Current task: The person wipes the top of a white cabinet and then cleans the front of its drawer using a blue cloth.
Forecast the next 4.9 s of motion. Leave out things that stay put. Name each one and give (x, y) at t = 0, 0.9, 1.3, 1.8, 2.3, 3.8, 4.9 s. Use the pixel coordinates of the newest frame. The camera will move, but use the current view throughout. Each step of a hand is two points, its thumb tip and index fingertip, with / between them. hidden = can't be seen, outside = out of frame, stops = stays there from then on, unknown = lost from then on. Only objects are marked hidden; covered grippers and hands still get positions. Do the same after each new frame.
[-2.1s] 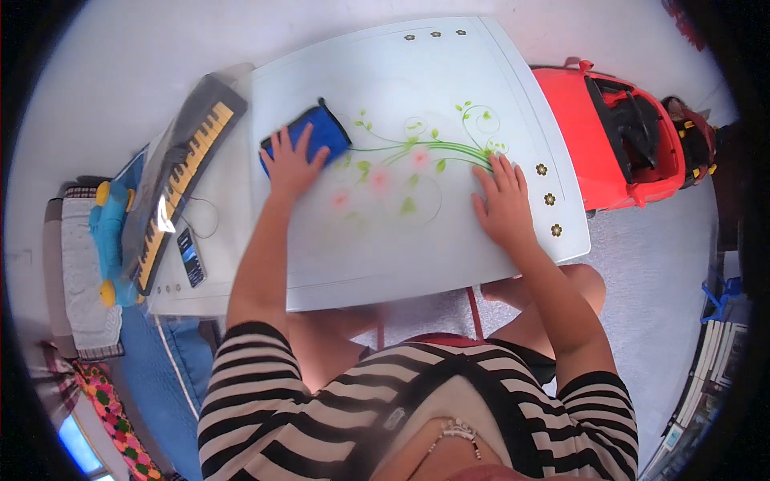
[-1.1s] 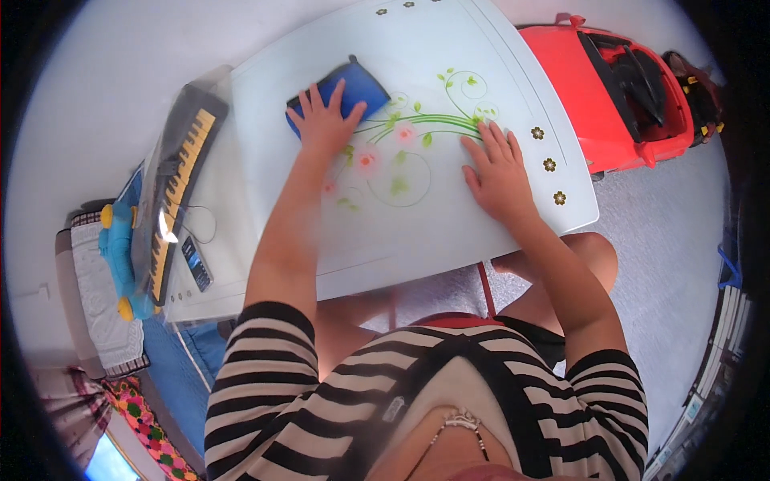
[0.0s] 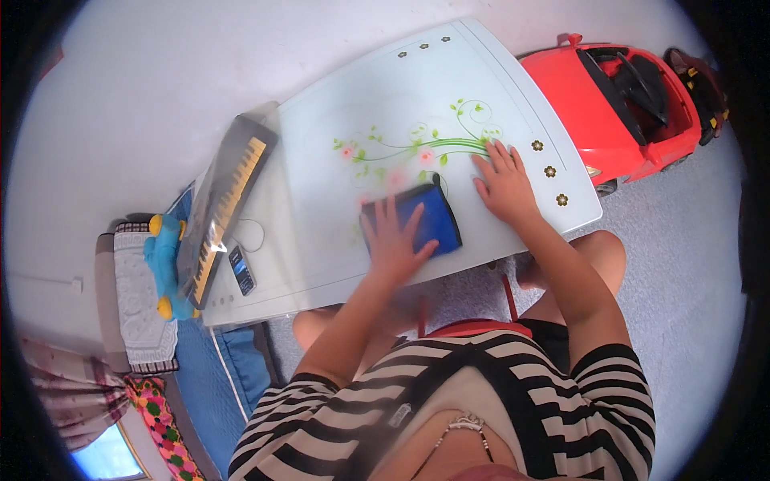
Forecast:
blue cloth with black trim: (413, 224) (420, 152) (442, 214) (446, 113) (444, 68) (487, 75) (452, 116)
left hand: (434, 244)/(421, 204) (445, 166)/(425, 135) (405, 209)/(385, 183) (343, 206)/(325, 194) stops
right hand: (480, 180)/(480, 158) (485, 180)/(487, 153) (441, 228)/(426, 204) (421, 130)/(418, 107) (418, 79)/(422, 62) (461, 83)/(465, 63) (430, 136)/(425, 112)

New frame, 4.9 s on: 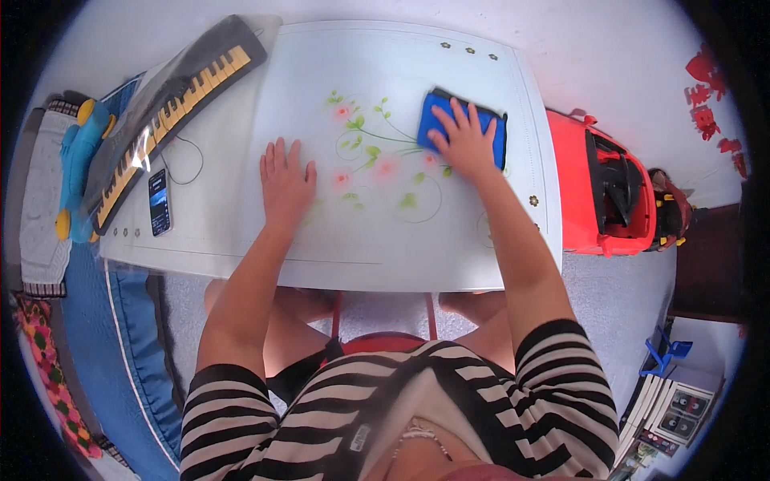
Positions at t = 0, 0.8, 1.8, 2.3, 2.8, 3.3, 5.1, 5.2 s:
blue cloth with black trim: (463, 129) (416, 236) (412, 116) (402, 248) (370, 113) (401, 183) (499, 241) (513, 206)
left hand: (308, 165)/(294, 142) (312, 160)/(297, 139) (318, 164)/(310, 141) unknown
right hand: (431, 136)/(438, 110) (384, 258)/(380, 222) (378, 124)/(384, 97) (372, 275)/(364, 240) (336, 128)/(338, 101) (371, 205)/(367, 171) (465, 258)/(472, 225) (484, 212)/(495, 182)

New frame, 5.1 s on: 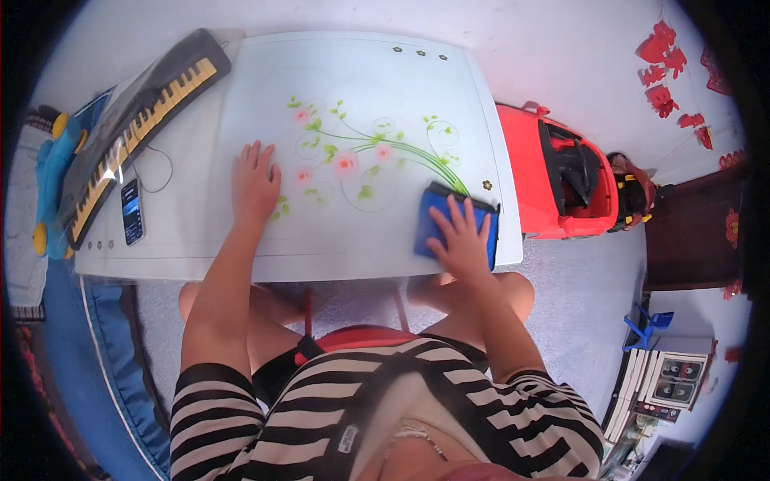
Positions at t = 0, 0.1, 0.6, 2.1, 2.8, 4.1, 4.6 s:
blue cloth with black trim: (457, 227) (468, 194) (417, 89) (289, 87) (308, 212) (319, 88) (382, 42)
right hand: (426, 247)/(429, 215) (440, 202)/(448, 173) (386, 88)/(397, 72) (394, 204)/(399, 174) unknown

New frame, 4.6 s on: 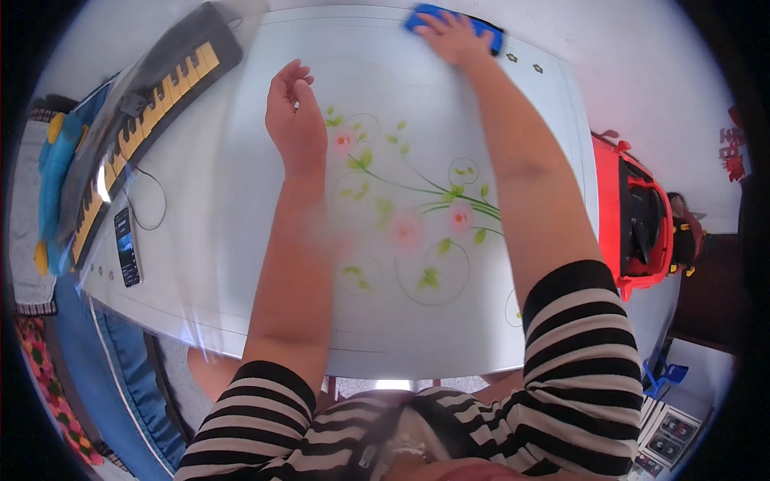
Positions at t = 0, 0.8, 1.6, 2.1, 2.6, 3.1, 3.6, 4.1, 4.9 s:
blue cloth with black trim: (455, 30) (548, 158) (567, 155) (493, 312) (463, 131) (407, 298) (451, 189) (405, 205) (537, 181)
left hand: (296, 83)/(298, 64) (335, 89)/(345, 81) (334, 90)/(342, 84) (353, 200)/(360, 170) (320, 241)/(316, 207) (317, 232)/(311, 202) (317, 236)/(309, 204) (312, 230)/(308, 201) (308, 232)/(305, 202)
right hand: (416, 35)/(423, 16) (516, 161)/(528, 132) (544, 159)/(557, 134) (455, 337)/(467, 295) (412, 142)/(432, 105) (379, 331)/(371, 288) (409, 210)/(419, 165) (361, 238)/(367, 189) (504, 176)/(521, 149)

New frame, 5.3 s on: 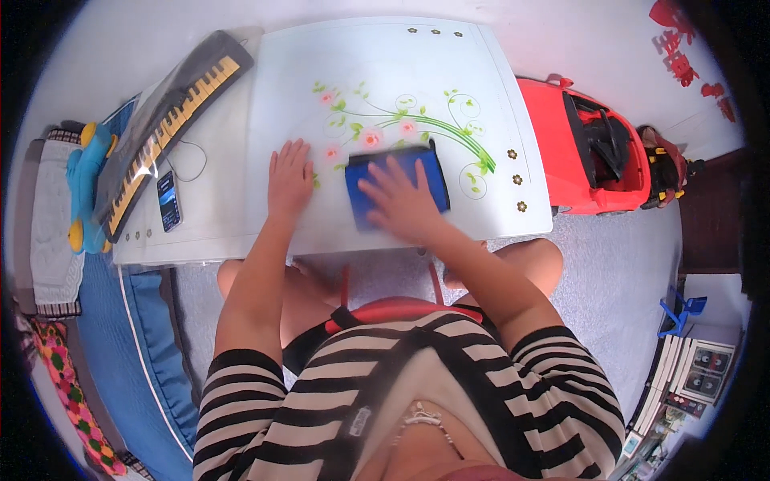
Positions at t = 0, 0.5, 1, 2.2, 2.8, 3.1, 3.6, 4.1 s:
blue cloth with black trim: (397, 185) (491, 154) (404, 143) (395, 133) (391, 134) (391, 134) (391, 134) (396, 127)
small red plastic chair: (395, 313) (395, 313) (395, 313) (395, 313) (408, 345) (440, 335) (579, 321) (580, 324)
left hand: (308, 163)/(305, 145) (308, 166)/(304, 146) (308, 164)/(304, 143) (315, 166)/(311, 142) (320, 163)/(314, 139) (320, 157)/(312, 133) (307, 151)/(299, 129) (296, 181)/(288, 161)
right hand: (372, 212)/(367, 180) (465, 166)/(469, 138) (375, 164)/(375, 133) (375, 157)/(367, 129) (425, 350)/(427, 332) (490, 331)/(495, 311) (646, 303)/(655, 297) (370, 124)/(376, 95)

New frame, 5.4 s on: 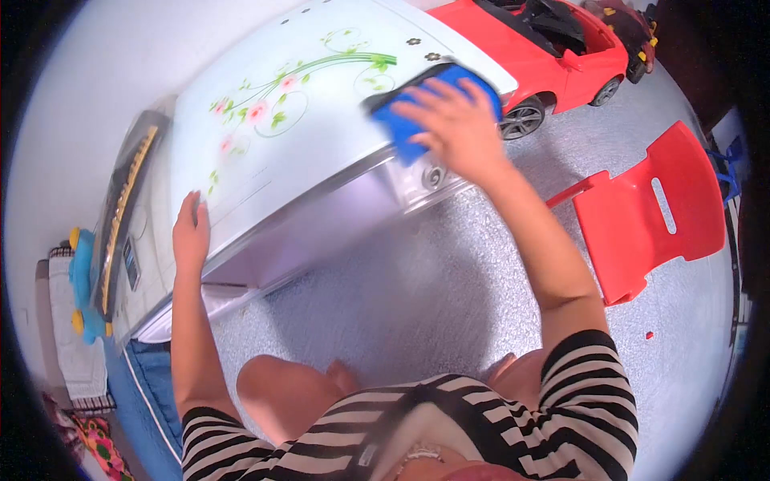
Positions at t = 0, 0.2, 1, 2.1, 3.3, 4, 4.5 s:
blue cloth with black trim: (433, 109) (480, 83) (437, 53) (383, 28) (454, 171) (513, 95) (387, 138)
left hand: (201, 205)/(193, 194) (269, 146)/(259, 122) (380, 113)/(376, 80) (354, 54)/(346, 39) (352, 47)/(345, 33) (362, 97)/(359, 72) (289, 164)/(289, 138)
right hand: (411, 137)/(394, 107) (476, 87)/(473, 61) (440, 56)/(436, 39) (392, 26)/(387, 26) (458, 159)/(445, 153) (534, 79)/(513, 80) (364, 177)/(348, 146)

